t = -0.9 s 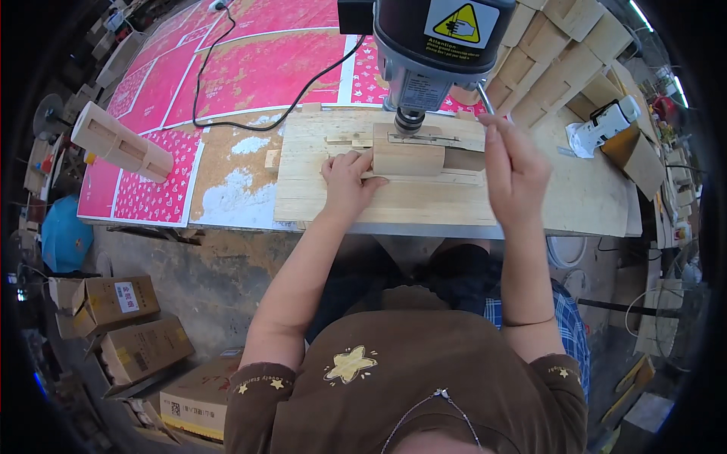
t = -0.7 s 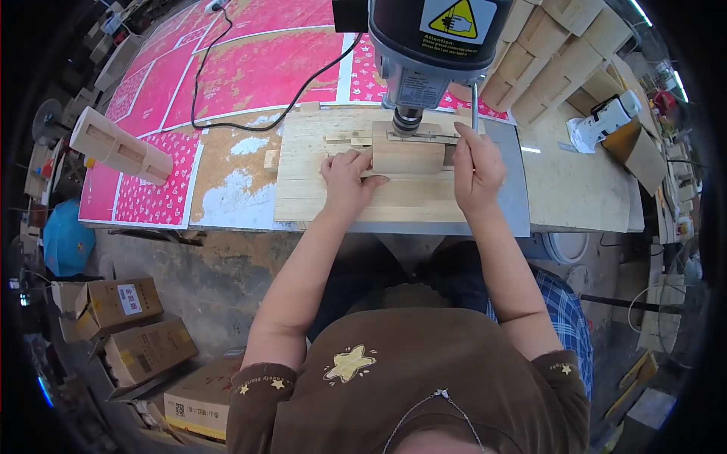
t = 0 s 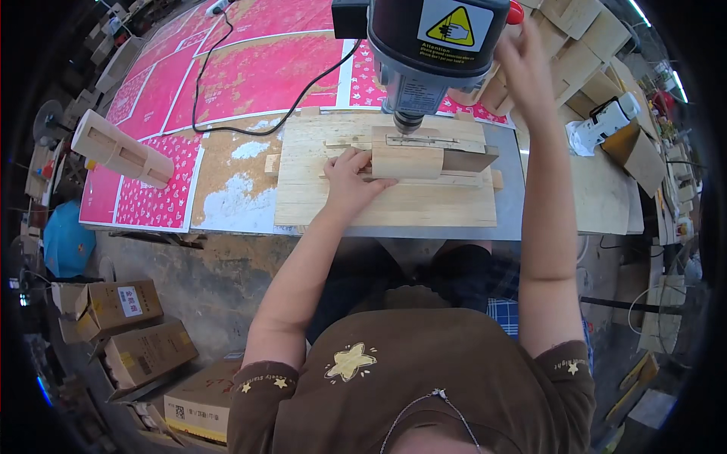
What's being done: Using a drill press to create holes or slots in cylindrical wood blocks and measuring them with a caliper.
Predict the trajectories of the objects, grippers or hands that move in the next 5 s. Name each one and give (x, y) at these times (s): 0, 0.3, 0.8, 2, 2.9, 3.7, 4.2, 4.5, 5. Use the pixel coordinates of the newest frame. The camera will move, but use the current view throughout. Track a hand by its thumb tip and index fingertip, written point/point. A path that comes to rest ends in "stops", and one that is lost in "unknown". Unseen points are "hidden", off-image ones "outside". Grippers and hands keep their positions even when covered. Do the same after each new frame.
slotted wooden cylinder: (407, 155) (378, 164) (308, 201) (75, 113) (66, 118) stops
wooden jig with metal guide: (452, 165) (428, 171) (399, 196) (408, 193) (382, 236) (403, 201) (411, 201) (410, 210) (411, 210)
left hand: (391, 186)/(378, 163) (361, 190)/(350, 171) (282, 191)/(279, 207) (71, 99)/(59, 101) (156, 104)/(127, 90) (358, 217)/(348, 193) (373, 230)/(371, 210) (368, 233)/(369, 217) (371, 232)/(371, 217)
right hand: (491, 39)/(487, 28) (448, 168)/(452, 154) (447, 190)/(449, 170) (458, 196)/(457, 170) (437, 228)/(439, 204) (451, 202)/(453, 182) (614, 37)/(634, 44) (603, 22)/(630, 27) (575, 1)/outside

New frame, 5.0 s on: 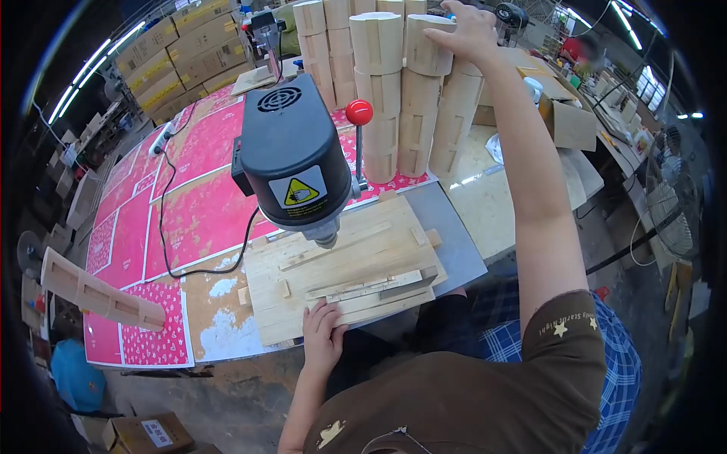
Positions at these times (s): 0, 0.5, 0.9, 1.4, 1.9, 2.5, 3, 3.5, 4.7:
slotted wooden cylinder: (468, 61) (468, 61) (468, 61) (468, 61) (469, 46) (329, 288) (267, 323) (312, 318) (357, 301)
wooden jig with metal guide: (371, 295) (371, 295) (372, 297) (372, 298) (371, 294) (353, 344) (357, 302) (366, 299) (390, 294)
left hand: (344, 326)/(339, 314) (345, 326)/(339, 315) (345, 327)/(338, 315) (345, 328)/(337, 316) (344, 327)/(335, 314) (312, 334)/(255, 285) (240, 326)/(222, 312) (291, 311)/(274, 305) (306, 280)/(318, 257)
right hand: (433, 33)/(448, 8) (415, 55)/(396, 12) (437, 48)/(408, 11) (426, 35)/(424, 4) (451, 34)/(472, 14) (359, 336)/(375, 230) (397, 285)/(400, 256) (398, 277)/(395, 260) (400, 287)/(397, 269)

